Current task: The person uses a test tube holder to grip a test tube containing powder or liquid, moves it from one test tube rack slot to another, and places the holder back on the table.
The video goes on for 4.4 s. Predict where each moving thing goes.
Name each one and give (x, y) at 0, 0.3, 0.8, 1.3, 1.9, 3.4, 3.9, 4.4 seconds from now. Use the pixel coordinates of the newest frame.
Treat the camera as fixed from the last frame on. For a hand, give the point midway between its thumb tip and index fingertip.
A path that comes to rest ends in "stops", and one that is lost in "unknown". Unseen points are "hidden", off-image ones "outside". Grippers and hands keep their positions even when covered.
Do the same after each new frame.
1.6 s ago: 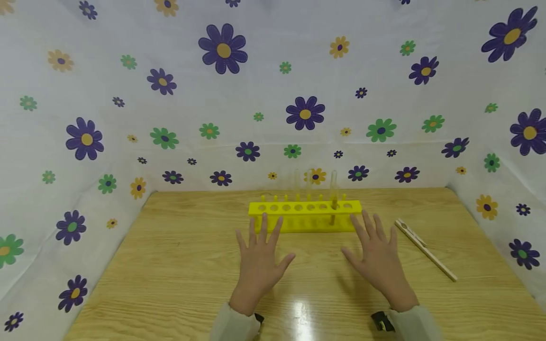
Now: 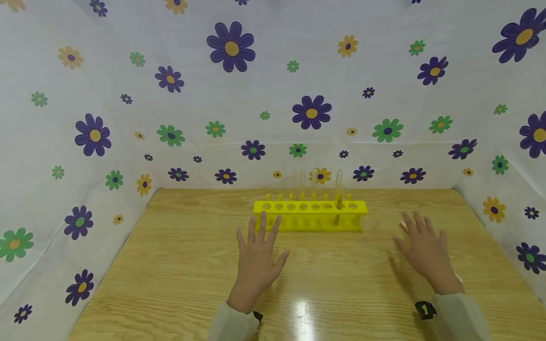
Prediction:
right hand: (382, 221) (389, 221) (397, 221) (402, 227) (404, 234) (404, 245) stops

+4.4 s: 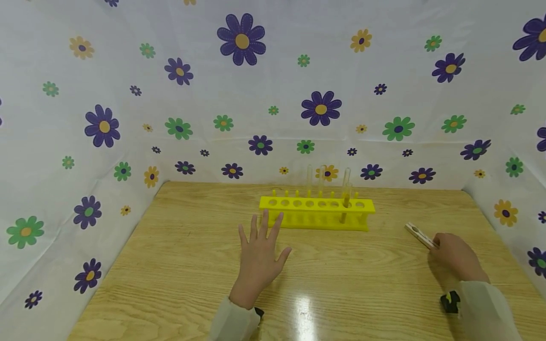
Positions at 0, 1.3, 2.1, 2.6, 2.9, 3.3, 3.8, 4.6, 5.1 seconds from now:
wooden test tube holder: (433, 246) (436, 242) (436, 241) (438, 239) (440, 239) (440, 237) (441, 236) (442, 228) (442, 222)
right hand: (414, 246) (416, 239) (415, 240) (418, 240) (419, 241) (419, 239) (418, 238) (416, 231) (415, 225)

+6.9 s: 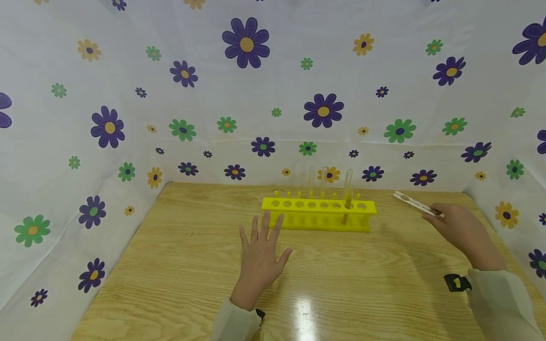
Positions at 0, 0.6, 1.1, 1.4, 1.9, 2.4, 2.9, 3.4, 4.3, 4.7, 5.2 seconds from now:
wooden test tube holder: (432, 211) (421, 209) (416, 207) (416, 208) (416, 207) (413, 208) (411, 208) (411, 207) (410, 207) stops
right hand: (406, 213) (395, 210) (391, 209) (391, 208) (391, 209) (388, 209) (387, 209) (388, 209) (388, 208) stops

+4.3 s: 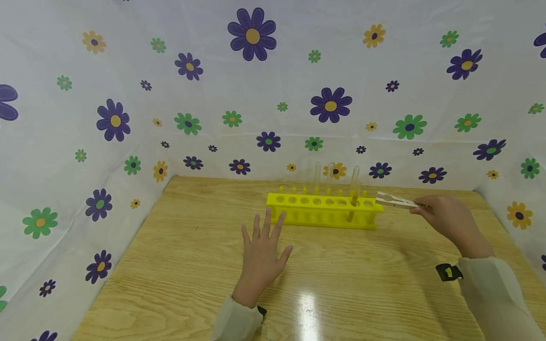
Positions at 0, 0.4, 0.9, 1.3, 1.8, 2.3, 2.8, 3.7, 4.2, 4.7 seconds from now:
wooden test tube holder: (418, 206) (417, 205) (416, 203) (414, 202) (410, 201) (408, 202) (407, 204) (401, 204) (399, 203) (396, 202)
right hand: (395, 206) (394, 204) (393, 203) (391, 202) (387, 201) (385, 202) (385, 204) (379, 203) (377, 202) (374, 201)

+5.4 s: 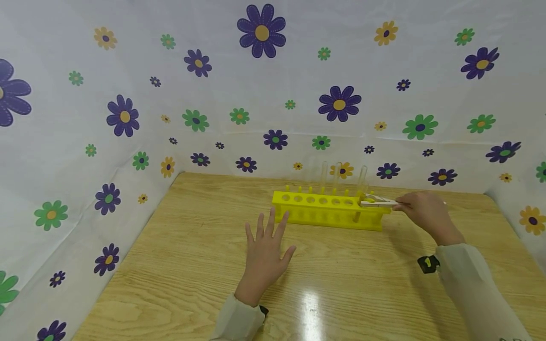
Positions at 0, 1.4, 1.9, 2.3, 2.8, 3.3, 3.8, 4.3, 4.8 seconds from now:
wooden test tube holder: (400, 204) (394, 203) (394, 201) (395, 201) (391, 202) stops
right hand: (378, 203) (372, 202) (372, 202) (373, 201) (369, 202) stops

